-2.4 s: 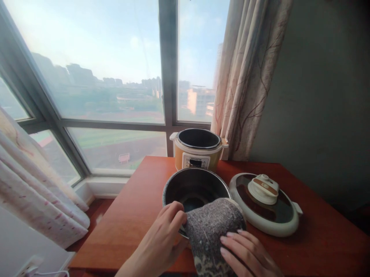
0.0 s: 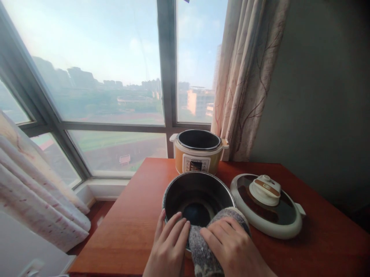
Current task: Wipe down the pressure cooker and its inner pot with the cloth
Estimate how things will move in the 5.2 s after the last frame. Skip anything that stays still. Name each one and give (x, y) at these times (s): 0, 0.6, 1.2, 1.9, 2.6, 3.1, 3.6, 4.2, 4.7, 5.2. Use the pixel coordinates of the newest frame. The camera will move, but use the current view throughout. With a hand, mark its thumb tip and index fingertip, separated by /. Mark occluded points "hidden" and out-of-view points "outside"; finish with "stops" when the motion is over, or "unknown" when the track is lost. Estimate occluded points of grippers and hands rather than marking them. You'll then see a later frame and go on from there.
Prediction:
grey patterned cloth: (209, 242) (209, 238) (209, 237) (205, 239) (208, 236) stops
left hand: (180, 243)/(192, 224) (167, 211)/(176, 214) (171, 221)/(184, 217) (179, 230)/(182, 237) (162, 211)/(175, 206) (188, 237)/(191, 240) (161, 205)/(167, 208) (172, 231)/(186, 219) (180, 234)/(184, 235) (161, 198)/(164, 207)
right hand: (199, 262)/(199, 233) (208, 264)/(203, 231) (208, 257)/(204, 232) (196, 266)/(201, 235) (202, 269)/(210, 240) (197, 266)/(207, 237) (205, 267)/(210, 237) (203, 269)/(208, 236) (203, 264)/(207, 233) (209, 262)/(210, 234)

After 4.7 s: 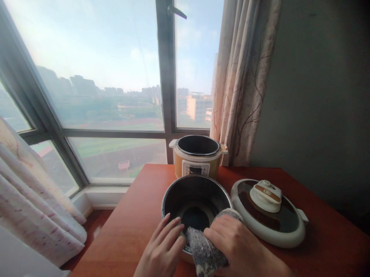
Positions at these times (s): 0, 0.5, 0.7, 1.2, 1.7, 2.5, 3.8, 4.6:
left hand: (181, 244)/(185, 245) (161, 205)/(165, 215) (158, 209)/(166, 213) (186, 245)/(190, 253) (163, 216)/(166, 224) (173, 237)/(186, 235) (160, 202)/(166, 212) (181, 245)/(183, 252)
right hand: outside/(208, 243) (212, 275)/(211, 243) (210, 274)/(210, 242) (210, 271)/(209, 245) (206, 276)/(210, 247) (204, 270)/(207, 249) (213, 272)/(214, 251) unknown

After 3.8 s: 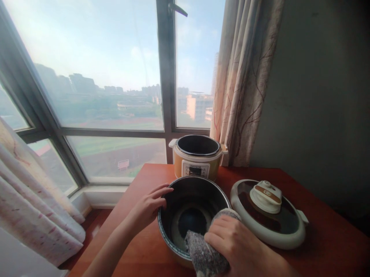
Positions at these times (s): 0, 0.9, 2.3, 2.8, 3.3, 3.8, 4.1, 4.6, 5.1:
grey patterned cloth: (208, 248) hidden (209, 247) (219, 235) (223, 231) (230, 232) (241, 236) (212, 200) (198, 209)
left hand: (159, 203)/(165, 213) (180, 247)/(182, 255) (186, 247)/(190, 255) (163, 217)/(166, 229) (162, 211)/(178, 212) (220, 240)/(229, 219) outside/(236, 216) (211, 226)/(221, 214) (196, 207)/(202, 202)

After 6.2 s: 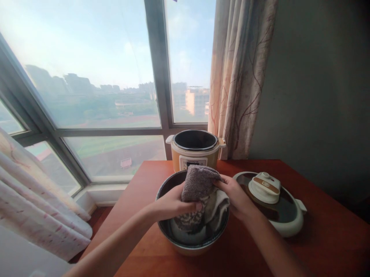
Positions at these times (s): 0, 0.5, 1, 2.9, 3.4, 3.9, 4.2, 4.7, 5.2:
grey patterned cloth: (200, 199) (183, 193) (208, 211) (211, 211) (210, 219) (209, 228) (209, 217) (208, 229) (210, 225)
left hand: (201, 207)/(203, 189) (183, 187)/(186, 185) (217, 215)/(219, 215) (218, 208)/(220, 203) unknown
right hand: (212, 179)/(206, 179) (224, 182)/(222, 176) (223, 204)/(219, 196) (228, 200)/(224, 191) (228, 200)/(232, 190) (229, 200)/(231, 192) (229, 201)/(227, 192) (225, 188)/(221, 183) (230, 200)/(230, 191)

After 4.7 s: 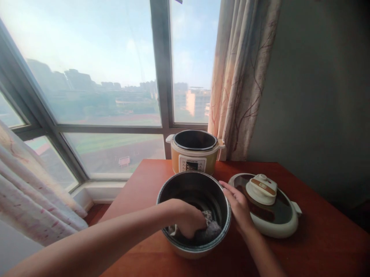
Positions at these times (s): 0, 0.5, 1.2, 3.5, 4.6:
grey patterned cloth: (205, 227) (207, 223) (208, 206) (207, 219) (204, 229)
left hand: (193, 233)/(195, 236) (192, 235)/(196, 233) (212, 208)/(218, 204) (205, 228)/(207, 227) (191, 243)/(192, 237)
right hand: (223, 187)/(219, 182) (228, 199)/(228, 191) (224, 209)/(227, 197) (220, 189)/(221, 186) (221, 189)/(221, 186)

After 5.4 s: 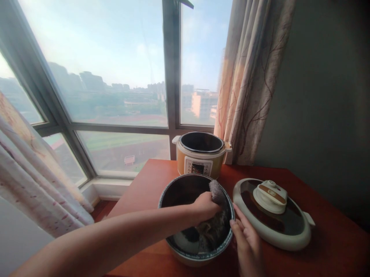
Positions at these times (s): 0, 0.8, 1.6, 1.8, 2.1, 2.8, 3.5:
grey patterned cloth: (214, 215) (211, 239) (214, 214) (211, 222) (207, 236) (212, 222) (213, 235)
left hand: (220, 211)/(222, 207) (195, 244)/(201, 243) (216, 208)/(216, 204) unknown
right hand: (231, 218)/(231, 204) (234, 200)/(234, 193) (234, 201)/(233, 194) (234, 202)/(233, 194) (233, 200)/(234, 193) (233, 199)/(231, 191) (232, 198)/(233, 189)

